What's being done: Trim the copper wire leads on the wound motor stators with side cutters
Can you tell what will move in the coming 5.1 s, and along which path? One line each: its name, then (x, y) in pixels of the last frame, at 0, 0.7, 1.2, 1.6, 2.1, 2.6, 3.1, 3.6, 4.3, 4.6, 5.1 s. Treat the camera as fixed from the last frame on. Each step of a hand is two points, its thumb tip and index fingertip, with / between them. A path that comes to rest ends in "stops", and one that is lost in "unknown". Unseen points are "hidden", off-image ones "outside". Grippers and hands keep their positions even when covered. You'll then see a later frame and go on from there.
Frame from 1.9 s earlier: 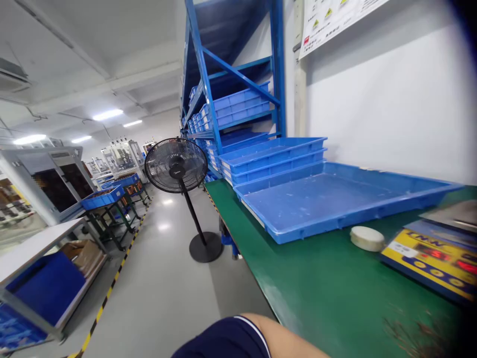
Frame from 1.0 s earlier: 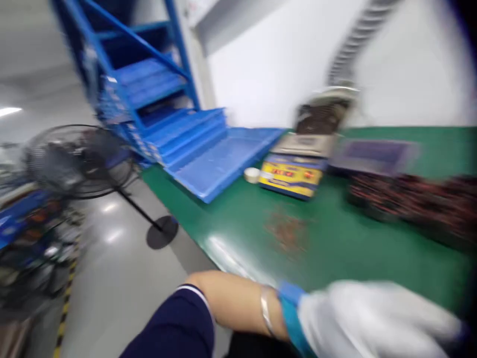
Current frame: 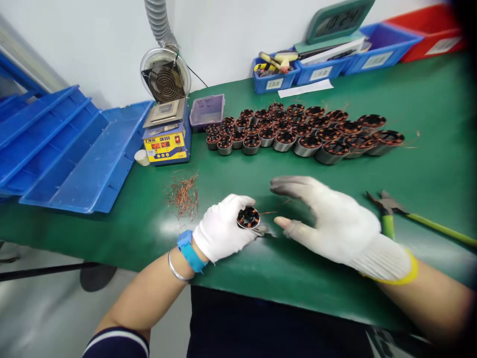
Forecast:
green-handled side cutters: (399, 221) (399, 221) (390, 234) (383, 245) (293, 259) (290, 246) (383, 231) stops
copper-wound motor stator: (248, 218) (239, 218) (242, 216) (240, 215) (242, 214) (234, 210) (226, 223) hidden hidden hidden hidden
copper-wound motor stator: (224, 145) (224, 145) (224, 145) (224, 145) (224, 145) (224, 145) (224, 145) (220, 147) (254, 220) (248, 218) (253, 219)
left hand: (266, 229)/(255, 205) (244, 215)/(247, 216) (249, 214)/(252, 216) (250, 213)/(250, 217) (249, 213)/(251, 217) (248, 205)/(244, 201) (214, 173)/(212, 169) (227, 153)/(218, 142) (276, 238)/(244, 195) (265, 233)/(251, 207) (266, 231)/(259, 186)
right hand: (274, 215)/(269, 198) (398, 240)/(449, 209) unknown

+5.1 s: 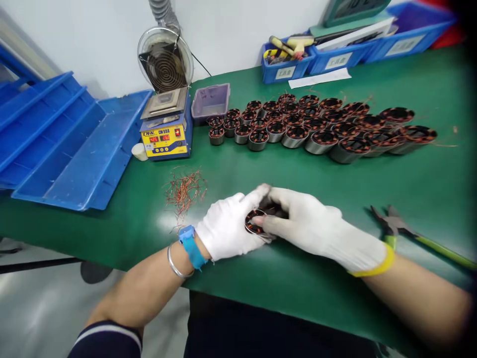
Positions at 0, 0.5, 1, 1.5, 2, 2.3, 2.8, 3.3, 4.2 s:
copper-wound motor stator: (257, 222) (258, 223) (256, 224) (252, 221) (260, 226) (263, 227) (259, 225) (273, 218) (276, 251)
left hand: (272, 235)/(264, 186) (273, 237)/(260, 186) (270, 240)/(263, 213) (266, 239)/(256, 212) (264, 233)/(268, 223) (266, 230)/(267, 224) (274, 247)/(267, 199) (284, 244)/(271, 212) unknown
right hand: (259, 214)/(261, 211) (276, 210)/(279, 218) (282, 213)/(285, 223) (271, 229)/(263, 222) (288, 231)/(290, 233) (286, 225)/(275, 197) (271, 227)/(282, 242) (294, 231)/(298, 246) (299, 254)/(312, 274)

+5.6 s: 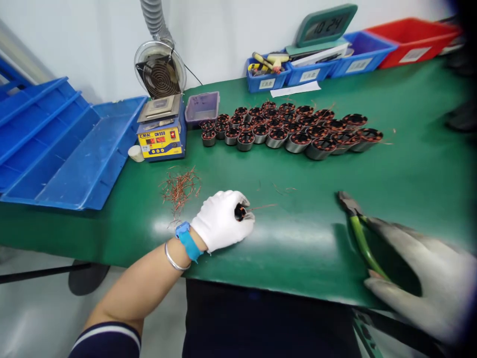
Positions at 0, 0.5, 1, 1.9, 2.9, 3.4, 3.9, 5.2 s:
green-handled side cutters: hidden (343, 234) (314, 233) (275, 232) (358, 210) stops
copper-wound motor stator: (241, 211) (241, 211) (242, 211) (232, 216) (232, 216) hidden hidden hidden
copper-wound motor stator: (246, 140) (246, 140) (246, 140) (246, 140) (240, 138) (236, 199) (236, 211) (241, 210)
left hand: (250, 216)/(248, 208) (249, 210)/(247, 213) (249, 210)/(249, 210) (220, 176)/(221, 171) (249, 147)/(246, 139) (250, 207)/(229, 191) (255, 219)/(239, 187) (242, 224)/(250, 185)

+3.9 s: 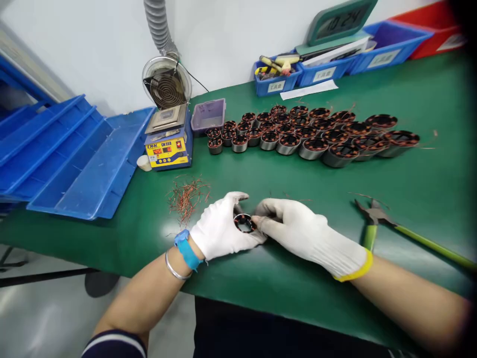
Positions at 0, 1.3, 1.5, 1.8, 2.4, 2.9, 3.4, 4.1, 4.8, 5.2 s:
copper-wound motor stator: (244, 224) (250, 223) (250, 218) (251, 220) (252, 225) (251, 228) (251, 228) (250, 227) (261, 232) (254, 230)
left hand: (264, 236)/(247, 198) (251, 239)/(259, 198) (242, 234)/(249, 188) (243, 233)/(256, 193) (262, 243)/(255, 219) (264, 241)/(255, 219) (266, 243)/(256, 221) (269, 243)/(258, 218) (261, 234)/(263, 230) (259, 252)/(263, 213)
right hand: (258, 217)/(257, 222) (288, 235)/(293, 237) (283, 222)/(275, 208) (262, 219)/(255, 213) (287, 232)/(283, 234) (269, 220)/(262, 220) (283, 234)/(284, 237) (277, 232)/(271, 231) (275, 228)/(267, 218) (269, 228)/(276, 241)

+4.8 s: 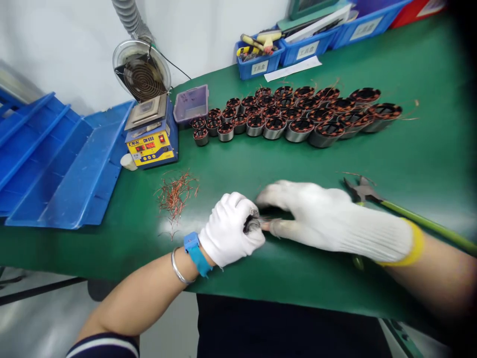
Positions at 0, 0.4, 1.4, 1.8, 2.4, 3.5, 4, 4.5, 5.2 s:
green-handled side cutters: (376, 202) (376, 202) (376, 202) (376, 202) (376, 202) hidden hidden (310, 276) (279, 261)
copper-wound motor stator: (251, 223) (244, 222) (244, 223) (250, 237) (251, 243) (230, 222) (232, 219) stops
left hand: (252, 224)/(253, 220) (251, 243)/(253, 203) (232, 193)/(247, 223) (265, 258)/(246, 263) (230, 199)/(243, 199) (252, 234)/(241, 203) (239, 213)/(239, 214) (242, 207)/(243, 210) (240, 209)/(240, 210)
right hand: (265, 216)/(258, 206) (259, 217)/(268, 229) (265, 218)/(285, 234) (266, 220)/(276, 233) (267, 221)/(280, 236) unknown

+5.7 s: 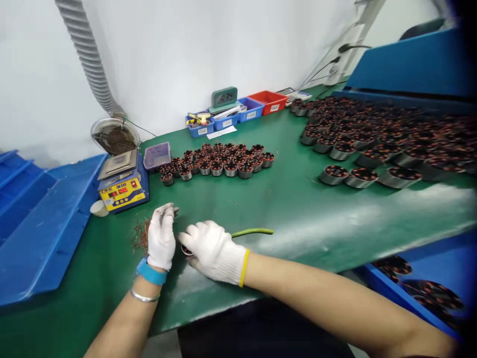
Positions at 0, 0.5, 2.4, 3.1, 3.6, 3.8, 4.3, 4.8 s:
copper-wound motor stator: (189, 248) hidden (325, 164) (325, 164) (325, 164) (325, 164) (325, 164) hidden
copper-wound motor stator: (246, 170) (246, 170) (246, 170) (246, 170) (246, 170) (246, 170) (247, 175) (209, 234)
left hand: (169, 210)/(173, 206) (177, 209)/(178, 207) (313, 234)/(273, 195) (191, 223)/(164, 208) (231, 201)/(203, 188) (204, 199)/(175, 194) (224, 220)/(209, 199) (225, 236)/(215, 217)

